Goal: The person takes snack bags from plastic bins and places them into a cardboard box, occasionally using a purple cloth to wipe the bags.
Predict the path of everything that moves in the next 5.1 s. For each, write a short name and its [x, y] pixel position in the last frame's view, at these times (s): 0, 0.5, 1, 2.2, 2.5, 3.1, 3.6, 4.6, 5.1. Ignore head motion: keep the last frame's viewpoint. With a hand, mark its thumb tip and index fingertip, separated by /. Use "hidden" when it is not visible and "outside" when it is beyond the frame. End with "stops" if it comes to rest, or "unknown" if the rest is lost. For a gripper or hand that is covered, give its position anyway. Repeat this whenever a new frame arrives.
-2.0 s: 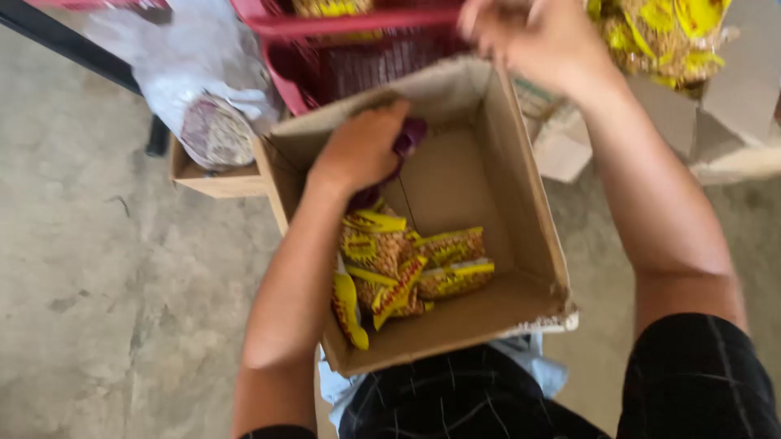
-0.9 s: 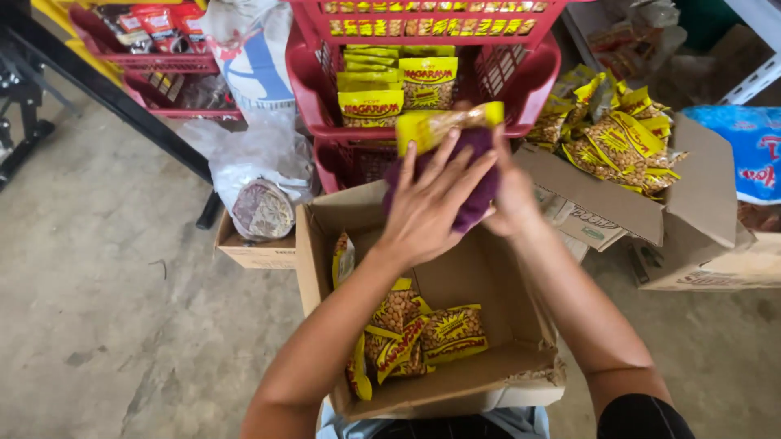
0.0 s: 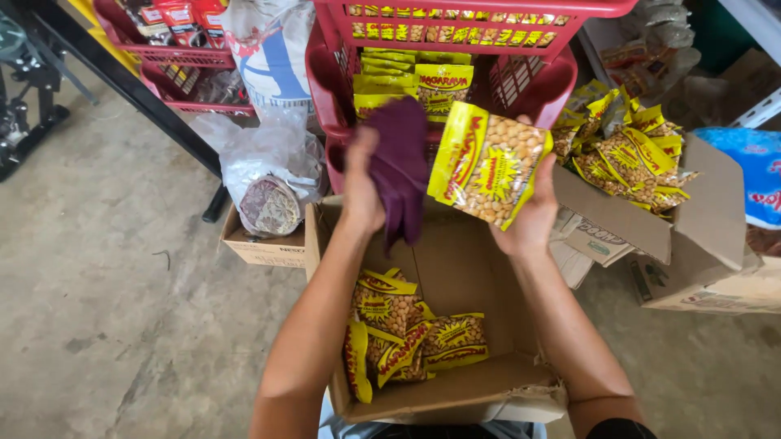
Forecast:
purple cloth: [399, 165] [433, 185] [445, 196] [370, 143] [366, 149] [350, 147] [359, 154] [379, 156] [388, 157]
yellow Nagaraya snack bag: [491, 165] [487, 150] [471, 150] [475, 133] [446, 94] [430, 98] stops
yellow Nagaraya snack bag: [384, 301] [384, 301] [384, 301] [384, 301] [384, 301] [384, 301] [384, 301] [382, 290] [464, 186]
left hand: [369, 120]/[381, 118] [459, 154]/[448, 128] [513, 227]/[522, 186] [354, 112]/[367, 110] [346, 123]/[356, 117] [335, 127]/[346, 118] [337, 127]/[348, 124] [367, 130]/[369, 120] [388, 137]/[383, 122]
right hand: [559, 156]/[521, 121] [448, 212]/[464, 135] [547, 163]/[492, 164] [532, 113]/[524, 108] [493, 96]/[488, 86] [464, 91]/[467, 89] [466, 98]/[463, 98] [396, 291]/[403, 259] [488, 152]/[481, 157]

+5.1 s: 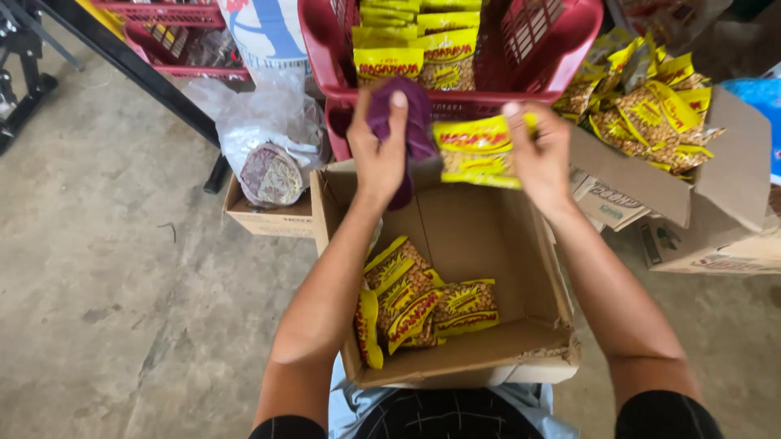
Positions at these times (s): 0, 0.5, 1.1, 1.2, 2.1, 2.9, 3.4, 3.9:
purple cloth: [403, 122] [431, 113] [469, 130] [432, 118] [432, 164] [468, 160] [500, 166] [459, 174]
yellow Nagaraya snack bag: [482, 151] [476, 142] [448, 97] [462, 139] [473, 104] [533, 109] [469, 108] [485, 116]
left hand: [402, 100]/[396, 83] [463, 129]/[460, 86] [483, 143]/[469, 90] [460, 115]/[430, 71] [446, 110]/[431, 102] [471, 146]/[448, 91] [497, 188]/[541, 137] [485, 155]/[462, 100]
right hand: [509, 113]/[501, 119] [492, 96]/[463, 101] [512, 109]/[468, 77] [447, 145]/[454, 88] [493, 114]/[518, 66] [544, 104]/[536, 94] [581, 121]/[512, 92] [508, 149]/[508, 76]

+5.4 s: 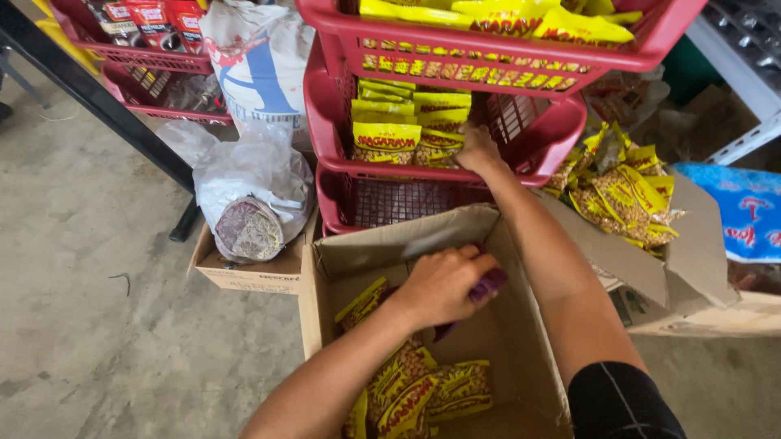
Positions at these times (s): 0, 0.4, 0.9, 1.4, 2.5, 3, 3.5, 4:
purple cloth: [483, 287] [451, 250] [454, 244] [432, 247] [437, 194] [456, 221] [454, 237] [428, 253]
yellow Nagaraya snack bag: [460, 389] [460, 389] [460, 382] [501, 215] [490, 200] [442, 179] [482, 184] [494, 202]
left hand: [488, 296]/[485, 273] [456, 256]/[456, 233] [460, 249]/[457, 232] [439, 219]/[438, 185] [454, 210]/[438, 174] [495, 245]/[508, 198] [490, 266]/[515, 230] [455, 226]/[438, 201]
right hand: [455, 156]/[459, 131] [473, 144]/[478, 131] [470, 385]/[458, 349] [527, 228]/[508, 195] [530, 188]/[470, 168] [514, 198]/[444, 185] [545, 185]/[481, 166] [478, 207]/[494, 186]

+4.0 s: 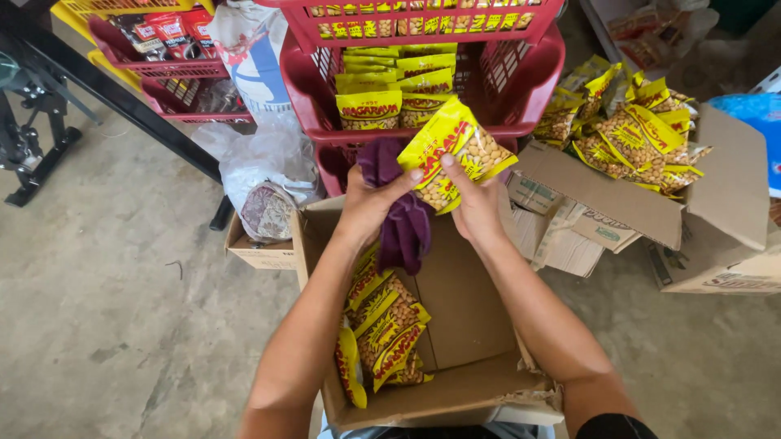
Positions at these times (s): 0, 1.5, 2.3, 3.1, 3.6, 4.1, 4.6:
purple cloth: [397, 207] [397, 172] [383, 169] [390, 164] [384, 208] [391, 179] [332, 163]
yellow Nagaraya snack bag: [456, 154] [433, 187] [434, 175] [450, 159] [424, 170] [465, 143] [464, 106]
left hand: [419, 180]/[404, 158] [409, 158]/[391, 111] [398, 155]/[378, 117] [430, 179]/[397, 124] [417, 189]/[406, 179] [439, 192]/[420, 134] [317, 137]/[315, 110]
right hand: [446, 162]/[465, 140] [452, 179]/[415, 166] [472, 188]/[431, 170] [473, 164]/[458, 151] [473, 159]/[492, 117] [474, 160]/[480, 141] [478, 106]/[486, 94]

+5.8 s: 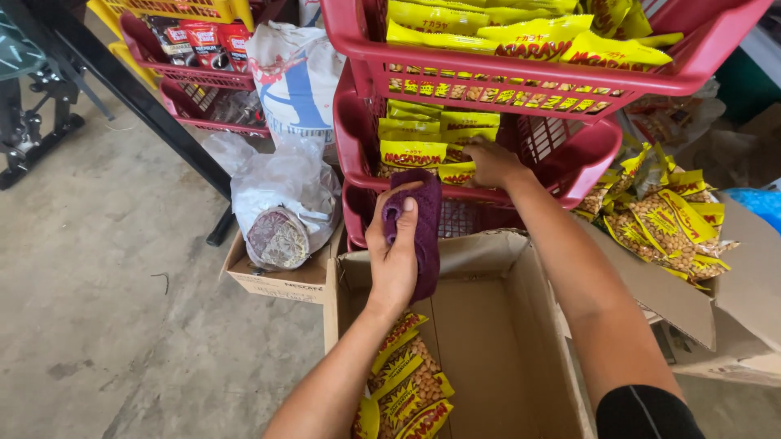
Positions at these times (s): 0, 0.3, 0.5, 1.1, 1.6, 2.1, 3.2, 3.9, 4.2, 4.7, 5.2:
purple cloth: [417, 232] [425, 224] [430, 228] [412, 223] [399, 213] [385, 213] [406, 194] [503, 226] [469, 218] [429, 186] [456, 227]
yellow Nagaraya snack bag: [461, 172] [461, 161] [463, 160] [482, 151] stops
yellow Nagaraya snack bag: [403, 332] [403, 332] [403, 332] [403, 332] [403, 332] [395, 317] [477, 183] [531, 194] [505, 206] [479, 212] [524, 199]
left hand: [412, 201]/[424, 187] [426, 205]/[434, 188] [429, 207]/[438, 190] [404, 186]/[404, 176] [348, 178]/[382, 179] [348, 186]/[355, 177] [437, 196]/[403, 171] [470, 223]/[461, 184] [475, 226]/[494, 188] [448, 183]/[439, 152] [490, 224]/[463, 209]
right hand: [464, 185]/[460, 154] [457, 171]/[460, 143] [451, 168]/[459, 139] [477, 126]/[492, 125] [430, 328]/[440, 312] [413, 311]/[427, 313] [519, 206]/[531, 214] [552, 204]/[509, 171] [538, 206]/[485, 186] [546, 199]/[491, 175] [514, 206]/[526, 190]

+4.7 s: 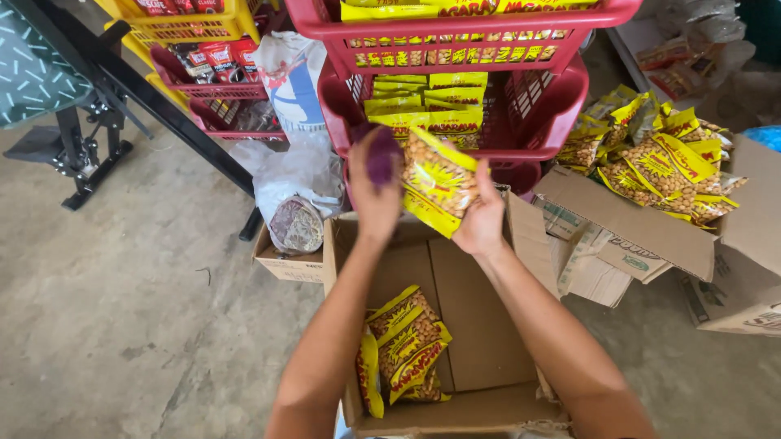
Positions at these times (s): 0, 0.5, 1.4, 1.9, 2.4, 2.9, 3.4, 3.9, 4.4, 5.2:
purple cloth: [381, 156] [424, 196] [389, 179] [444, 203] [413, 211] [457, 206] [444, 205] [355, 185] [475, 232] [372, 189]
yellow Nagaraya snack bag: [433, 177] [471, 161] [440, 181] [479, 161] [452, 168] [474, 150] [467, 148] [448, 175] [508, 148] [499, 135]
left hand: [398, 153]/[383, 126] [450, 188]/[432, 180] [403, 182]/[372, 134] [444, 206]/[436, 167] [417, 176]/[406, 178] [468, 227]/[487, 187] [474, 233]/[493, 205] [353, 173]/[356, 167] [491, 231]/[484, 184] [359, 155]/[353, 152]
right hand: [489, 157]/[444, 143] [463, 168]/[476, 153] [444, 198]/[443, 177] [499, 159]/[481, 149] [449, 167]/[504, 130] [558, 161]/[484, 128] [521, 138]/[460, 134] [519, 146]/[450, 130] [516, 156]/[533, 134] [530, 114]/[531, 103]

